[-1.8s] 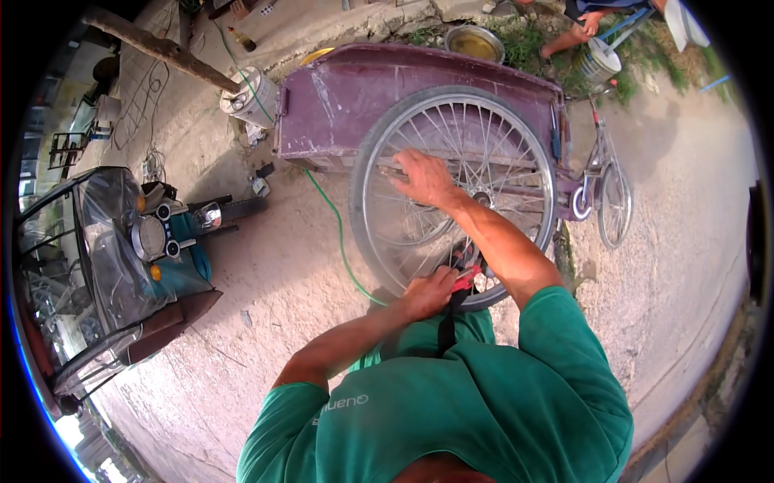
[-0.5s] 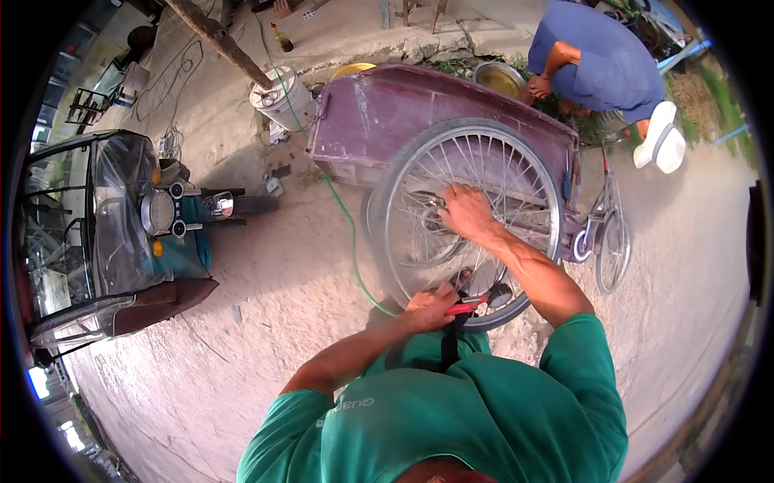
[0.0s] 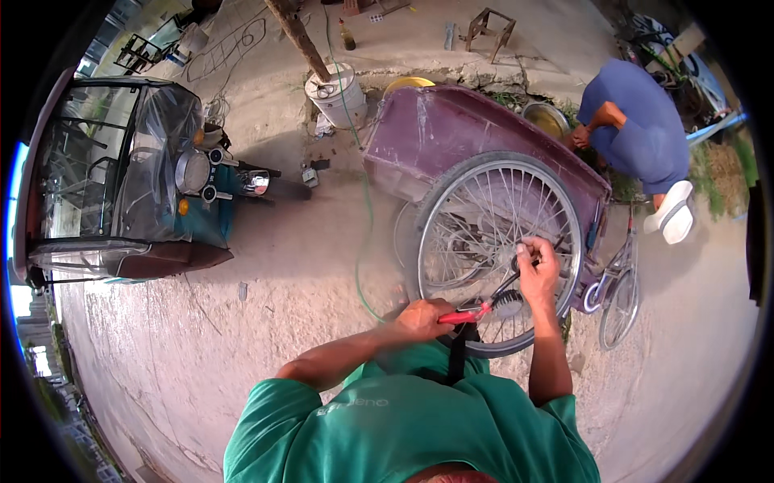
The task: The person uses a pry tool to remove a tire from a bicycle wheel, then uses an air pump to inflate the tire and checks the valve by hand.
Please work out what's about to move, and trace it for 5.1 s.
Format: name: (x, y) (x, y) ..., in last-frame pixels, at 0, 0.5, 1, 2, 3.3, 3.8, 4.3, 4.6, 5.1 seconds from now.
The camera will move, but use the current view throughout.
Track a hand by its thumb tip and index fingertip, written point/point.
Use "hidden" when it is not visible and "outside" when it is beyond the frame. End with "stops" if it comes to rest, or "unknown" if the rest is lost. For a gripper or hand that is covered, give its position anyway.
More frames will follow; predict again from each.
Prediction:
purple cargo tricycle: (484, 187) (484, 187) (484, 187) (524, 207) (459, 161) (455, 151) (434, 127) (421, 95) (420, 69)
red tire inflator with gauge: (466, 316) (371, 312) (364, 318) (382, 321) (248, 174) (270, 116) (319, 68) (339, 63) (338, 77)
left hand: (448, 331)/(449, 320) (362, 329)/(361, 318) (344, 326)/(346, 316) (347, 322)/(346, 306) (256, 206)/(257, 206) (271, 146)/(269, 143) (314, 88)/(313, 88) (335, 79)/(331, 81) (334, 93)/(327, 92)
right hand: (515, 252)/(520, 244) (448, 295)/(462, 281) (410, 309)/(427, 294) (414, 325)/(428, 308) (425, 183)/(439, 169) (400, 94)/(409, 82) (424, 83)/(431, 85) (427, 82)/(431, 83) (425, 79)/(427, 78)

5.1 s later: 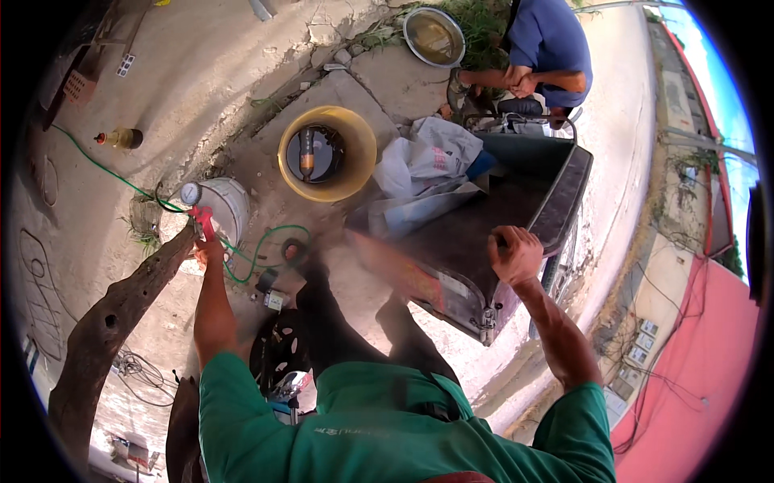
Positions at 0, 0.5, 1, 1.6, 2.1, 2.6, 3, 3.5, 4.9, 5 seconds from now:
purple cargo tricycle: (478, 223) (484, 221) (511, 233) (528, 220) (529, 223) (534, 225) (543, 208) (537, 216) stops
left hand: (214, 234)/(199, 239) (232, 255)/(224, 257) (317, 254)/(312, 250) (526, 269)/(526, 257) (521, 268)/(517, 258) (522, 269)/(522, 260) (530, 303)/(532, 293) (545, 285)/(547, 277) (536, 301)/(540, 296) (536, 302)/(540, 296)
right hand: (495, 236)/(498, 235) (494, 238)/(498, 235) (489, 244)/(494, 235) (553, 307)/(557, 302) (540, 323)/(543, 319) (540, 322)/(544, 319) (529, 318)/(533, 313) (551, 307)/(550, 301) (574, 188)/(575, 178) (576, 190)/(577, 179)

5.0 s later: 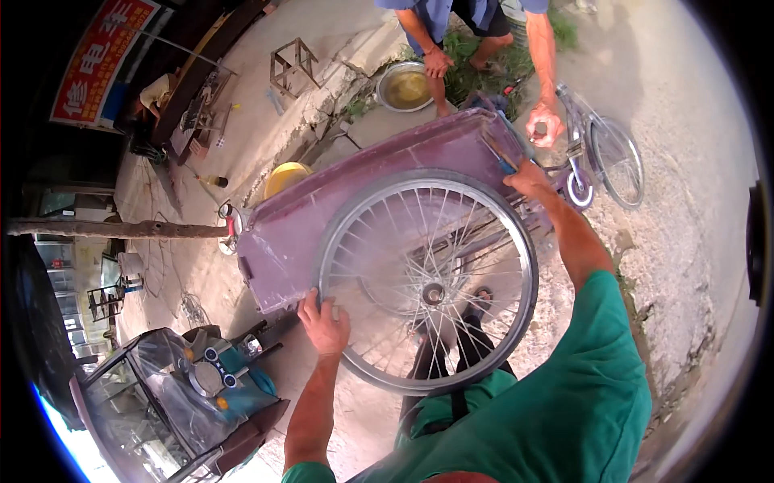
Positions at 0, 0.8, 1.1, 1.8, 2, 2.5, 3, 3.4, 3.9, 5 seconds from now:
blue-handled screwdriver: (505, 165) (471, 296) (410, 365) (384, 395) (368, 390) (341, 356) (334, 358) (357, 393) (347, 400) (343, 385)
flat metal pry bar: (498, 149) (470, 263) (399, 336) (377, 370) (374, 375) (349, 352) (344, 354) (365, 386) (352, 392) (347, 378)
T-shaped metal wrench: hidden (481, 323) (445, 368) (450, 396) (451, 403) (647, 353) (597, 343) (559, 358) (556, 369) (613, 362)
left hand: (339, 311)/(332, 299) (338, 300)/(328, 288) (402, 350)/(410, 336) (392, 378)/(399, 374) (379, 381)/(383, 374) (355, 357)/(354, 354) (350, 356)/(350, 353) (372, 390)/(371, 385) (358, 396)/(358, 390) (354, 382)/(353, 376)
right hand: (509, 179)/(525, 167) (465, 315)/(468, 293) (406, 378)/(413, 346) (391, 410)/(403, 383) (447, 396)/(438, 383) (656, 358)/(651, 359) (602, 341)/(590, 339) (567, 360)/(557, 361) (562, 364)/(557, 368) (607, 363)/(606, 348)

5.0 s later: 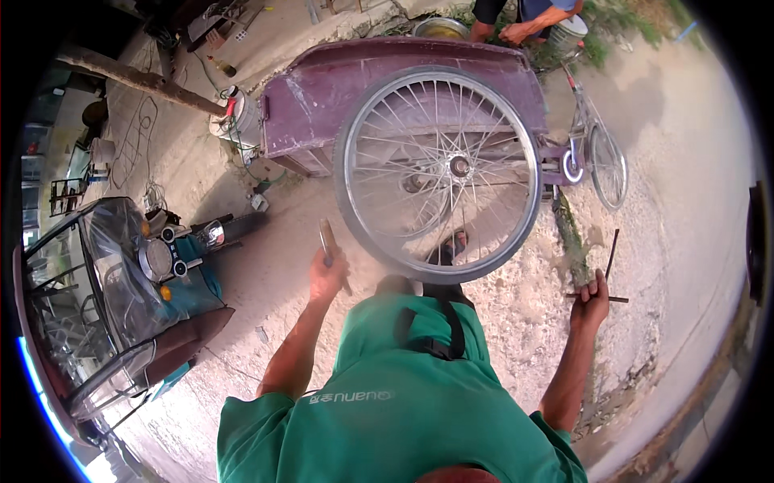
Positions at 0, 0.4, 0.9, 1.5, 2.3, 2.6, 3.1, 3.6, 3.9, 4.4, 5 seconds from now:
purple cargo tricycle: (411, 115) (411, 115) (411, 115) (411, 115) (411, 115) (411, 115) (411, 115) (411, 115) (411, 115) (429, 107) (423, 107)
blue-handled screwdriver: (328, 257) (320, 280) (319, 285) (316, 294) (344, 272) (441, 281) (449, 306) (539, 316) (544, 353) (510, 377) (491, 395)
flat metal pry bar: (334, 251) (329, 278) (326, 281) (323, 290) (347, 258) (463, 263) (476, 284) (548, 342) (557, 360) (521, 379) (504, 396)
T-shaped metal wrench: (603, 280) (539, 240) (547, 238) (563, 252) (534, 281) (480, 280) (482, 282) (565, 328) (574, 350) (532, 374) (513, 389)
left hand: (342, 254)/(340, 251) (332, 280)/(330, 277) (330, 283)/(329, 283) (330, 291)/(327, 291) (357, 273)/(353, 269) (448, 289)/(450, 260) (455, 325)/(455, 285) (412, 297)/(407, 283) (404, 273)/(400, 258) (385, 136)/(381, 131) (362, 49)/(343, 41)
right hand: (599, 279)/(597, 267) (527, 237)/(523, 236) (534, 234)/(534, 237) (558, 250)/(558, 253) (525, 278)/(520, 270) (456, 284)/(466, 260) (464, 288)/(461, 284) (558, 329)/(550, 324) (568, 349)/(561, 349) (531, 368)/(524, 369) (510, 383)/(502, 387)

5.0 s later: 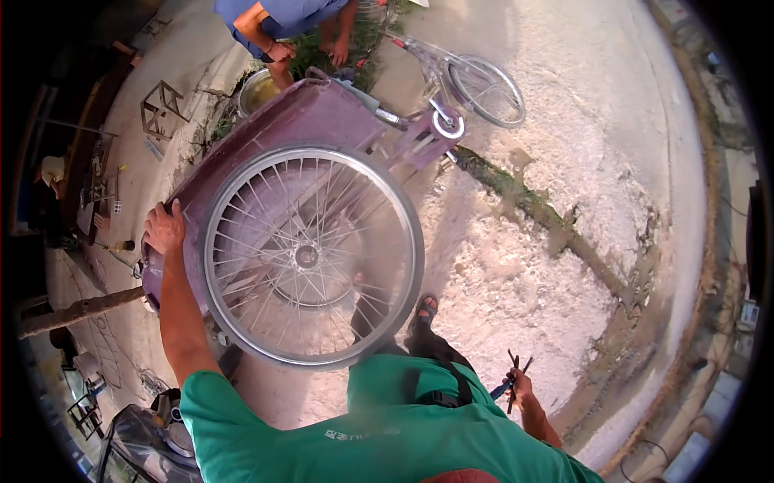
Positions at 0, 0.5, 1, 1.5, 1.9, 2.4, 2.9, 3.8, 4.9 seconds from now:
purple cargo tricycle: (278, 181) (279, 183) (296, 191) (319, 229) (342, 255) (352, 291) (373, 326) (422, 340) (424, 358)
blue-handled screwdriver: (501, 390) (504, 390) (517, 386) (532, 379) (524, 387) (521, 411) (534, 408) (555, 413) (554, 407)
flat metal pry bar: (514, 383) (516, 382) (527, 378) (542, 370) (534, 379) (529, 410) (541, 403) (561, 408) (555, 401)
T-shaped metal wrench: (519, 372) (521, 370) (532, 369) (546, 361) (538, 369) (534, 402) (545, 394) (565, 400) (557, 398)
left hand: (175, 203)/(160, 206) (184, 194)/(170, 199) (196, 221)/(179, 222) (246, 327)/(222, 325) (305, 388)/(280, 388) (369, 436)/(349, 442) (421, 451)/(405, 457) (471, 439)/(466, 437) (455, 479)/(450, 479)
right hand: (512, 370)/(507, 376) (513, 368)/(508, 375) (525, 367)/(520, 372) (539, 358)/(535, 364) (530, 369)/(526, 373) (528, 399)/(524, 404) (538, 394)/(534, 398) (558, 401)/(555, 405) (550, 402)/(551, 404)

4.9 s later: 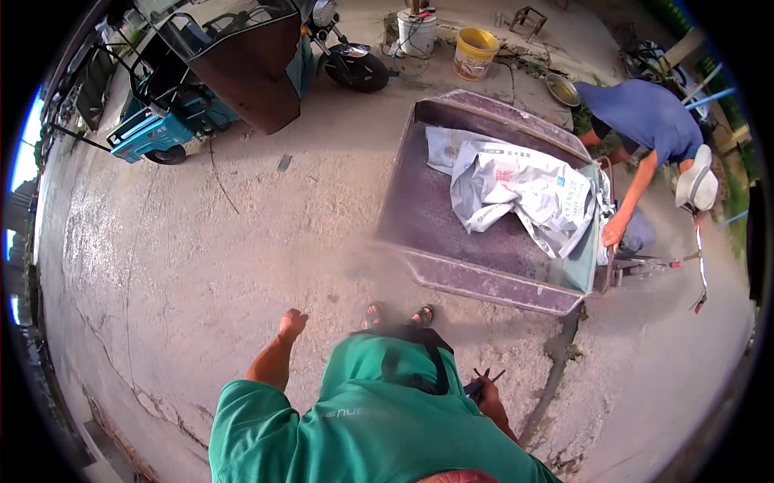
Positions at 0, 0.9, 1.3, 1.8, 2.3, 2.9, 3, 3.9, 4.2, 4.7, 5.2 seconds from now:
blue-handled screwdriver: (473, 388) hidden hidden hidden hidden hidden hidden hidden hidden hidden (264, 169)
flat metal pry bar: (483, 382) hidden hidden hidden hidden hidden hidden hidden hidden hidden (262, 182)
T-shaped metal wrench: (490, 380) hidden hidden hidden hidden hidden hidden hidden hidden hidden (261, 188)
left hand: (306, 315)/(299, 313) (256, 273)/(257, 275) (259, 260)/(262, 262) (249, 255)/(253, 263) (261, 194)/(264, 197) (289, 103)/(290, 105) (296, 98)/(296, 101) (507, 72)/(508, 79) (529, 99)/(529, 104) (522, 105)/(521, 103) (399, 112)/(401, 112)

